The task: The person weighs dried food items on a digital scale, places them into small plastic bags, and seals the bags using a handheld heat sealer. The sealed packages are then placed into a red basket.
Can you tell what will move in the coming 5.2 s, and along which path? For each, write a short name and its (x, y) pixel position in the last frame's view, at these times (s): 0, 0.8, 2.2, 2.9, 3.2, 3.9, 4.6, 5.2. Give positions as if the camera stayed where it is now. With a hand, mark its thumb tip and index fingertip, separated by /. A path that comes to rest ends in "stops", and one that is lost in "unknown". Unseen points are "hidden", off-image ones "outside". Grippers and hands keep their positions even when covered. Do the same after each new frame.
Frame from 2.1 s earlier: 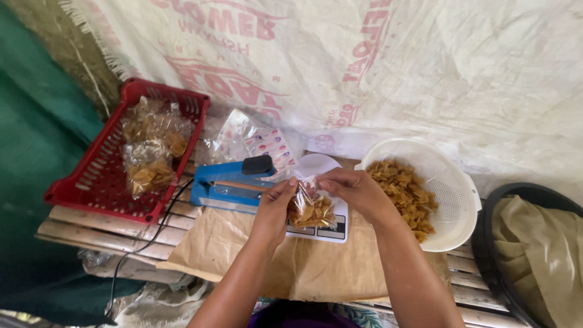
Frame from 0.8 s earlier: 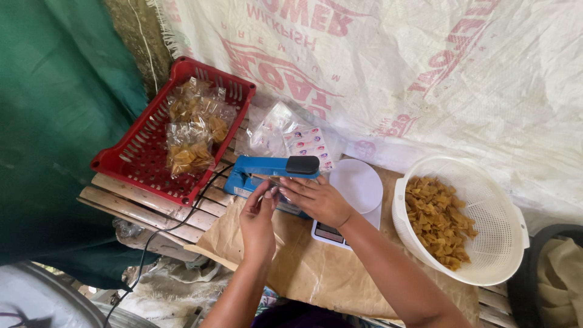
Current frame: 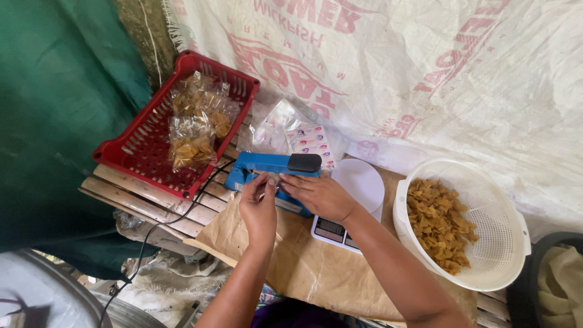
clear bag filled with dried chips: (275, 180) (274, 183) (280, 182) stops
right hand: (300, 196)/(284, 185) (288, 191)/(273, 175) (300, 194)/(291, 185) (303, 200)/(296, 192) (306, 201)/(302, 195) (314, 175)/(310, 152) (304, 190)/(298, 174) (306, 191)/(299, 175)

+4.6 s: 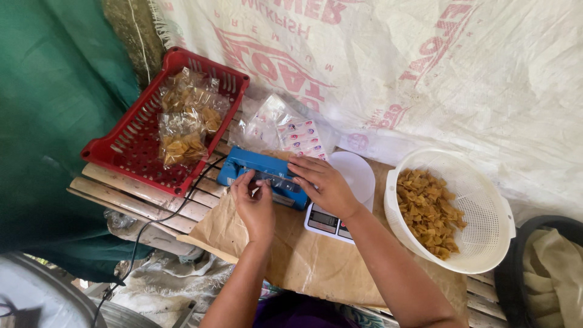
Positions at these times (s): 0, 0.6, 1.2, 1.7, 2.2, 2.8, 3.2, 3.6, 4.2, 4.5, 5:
clear bag filled with dried chips: (276, 175) (276, 175) (275, 166) (277, 164) (276, 165) (276, 163) (286, 173) (347, 205) (347, 208) (344, 205) (341, 205)
left hand: (267, 182)/(255, 171) (267, 182)/(254, 171) (278, 182)/(284, 189) (279, 183)/(283, 188) (280, 184)/(284, 189) (279, 184)/(282, 190) (289, 181)/(292, 186) (347, 191)/(349, 196) (328, 186)/(333, 188) (333, 186)/(337, 183) (332, 192)/(335, 187)
right hand: (295, 182)/(289, 165) (297, 182)/(290, 167) (295, 179)/(292, 168) (295, 179)/(293, 168) (295, 179)/(293, 169) (296, 178)/(293, 168) (317, 171)/(317, 143) (355, 194)/(346, 188) (379, 191)/(357, 188) (355, 201)/(351, 188) (350, 197)/(345, 191)

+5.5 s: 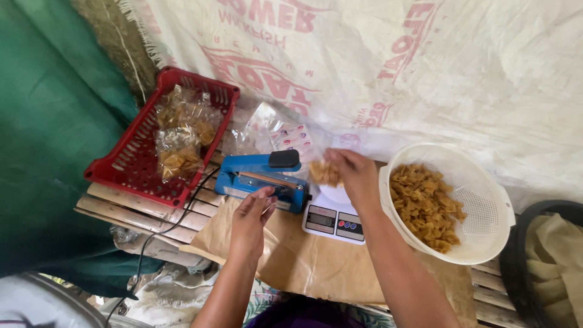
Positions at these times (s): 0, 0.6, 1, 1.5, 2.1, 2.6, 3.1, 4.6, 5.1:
clear bag filled with dried chips: (324, 170) (264, 182) (269, 181) (269, 182) (270, 181) (270, 182) (270, 183) (272, 173) (273, 171)
left hand: (263, 196)/(270, 192) (258, 195)/(257, 184) (262, 188)/(257, 182) (262, 188)/(257, 183) (261, 188)/(256, 185) (262, 188)/(256, 185) (261, 188)/(254, 185) (277, 190)/(279, 197) (277, 190)/(279, 197)
right hand: (330, 159)/(325, 158) (282, 197)/(267, 188) (289, 199)/(278, 189) (303, 168)/(298, 159) (286, 185)/(281, 171) (287, 185)/(282, 172) (289, 186)/(284, 173) stops

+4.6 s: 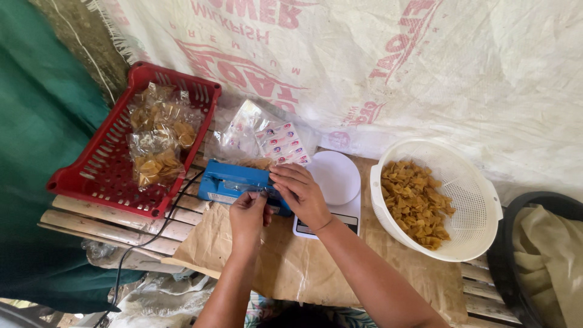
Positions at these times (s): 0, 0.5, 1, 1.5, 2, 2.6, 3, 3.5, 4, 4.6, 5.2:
clear bag filled with dried chips: (256, 174) (257, 173) (254, 174) (293, 178) (340, 197) (338, 209) (279, 183) (151, 146) (123, 164) (113, 169) (113, 169)
left hand: (263, 191)/(265, 199) (263, 192)/(265, 199) (264, 192)/(265, 200) (303, 177)/(303, 188) (336, 179)/(328, 164) (339, 196)/(342, 186) (268, 166)/(271, 162) (172, 148)/(127, 132) (165, 166)/(114, 129) (113, 143)/(82, 126) (269, 190)/(274, 181)
right hand: (275, 187)/(272, 175) (276, 186)/(272, 175) (275, 186)/(270, 173) (320, 195)/(314, 155) (348, 199)/(342, 185) (347, 203)/(339, 194) (345, 219)/(333, 206) (333, 193)/(326, 185) (295, 168)/(294, 160) (306, 152)/(301, 150) (301, 168)/(298, 164)

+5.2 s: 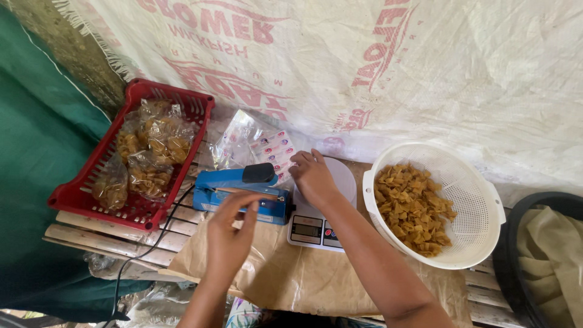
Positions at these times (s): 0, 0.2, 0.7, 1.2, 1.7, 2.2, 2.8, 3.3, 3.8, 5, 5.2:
empty small clear plastic bag: hidden (286, 178) (286, 174) (339, 177) (356, 198) (328, 204) (337, 208) (368, 200) (373, 169) (383, 178) (384, 175)
left hand: (256, 205)/(261, 195) (279, 205)/(281, 192) (285, 190)/(284, 169) (326, 192)/(326, 178) (333, 193)/(340, 194) (327, 196)/(327, 207) (329, 191)/(326, 206) (358, 199)/(364, 193) (372, 153)/(380, 151) (385, 170)/(392, 157) (382, 176)/(393, 155)
right hand: (295, 178)/(292, 174) (294, 178)/(288, 173) (289, 183)/(286, 177) (361, 162)/(352, 159) (379, 174)/(372, 176) (330, 205)/(341, 196) (342, 206)/(345, 200) (382, 203)/(376, 188) (414, 222)/(397, 204) (423, 169)/(413, 164) (398, 164)/(390, 159)

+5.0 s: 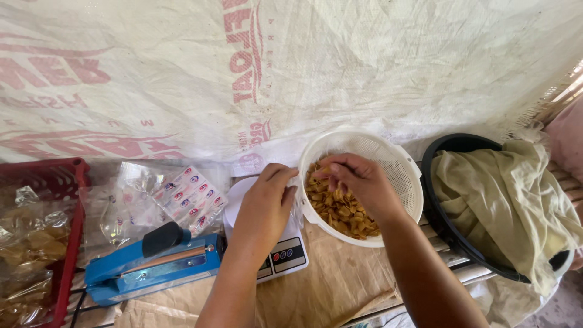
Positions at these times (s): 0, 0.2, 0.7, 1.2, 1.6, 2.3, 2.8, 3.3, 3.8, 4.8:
empty small clear plastic bag: (294, 199) (295, 195) (290, 200) (293, 192) (291, 192) (287, 191) (289, 190) (283, 192) (285, 192) (289, 197)
left hand: (293, 189)/(296, 173) (292, 196)/(296, 170) (286, 194)/(288, 162) (286, 194)/(289, 163) (282, 195)/(286, 165) (277, 195)/(280, 167) (277, 199)/(282, 169) (272, 196)/(276, 168) (274, 197)/(278, 169) (279, 201)/(284, 171)
right hand: (332, 170)/(322, 167) (303, 178)/(295, 174) (336, 189)/(331, 170) (349, 216)/(346, 181) (360, 171)/(354, 160) (331, 174)/(329, 167) (349, 233)/(363, 197) (344, 230)/(353, 198) (336, 206)/(334, 185) (350, 192)/(351, 189)

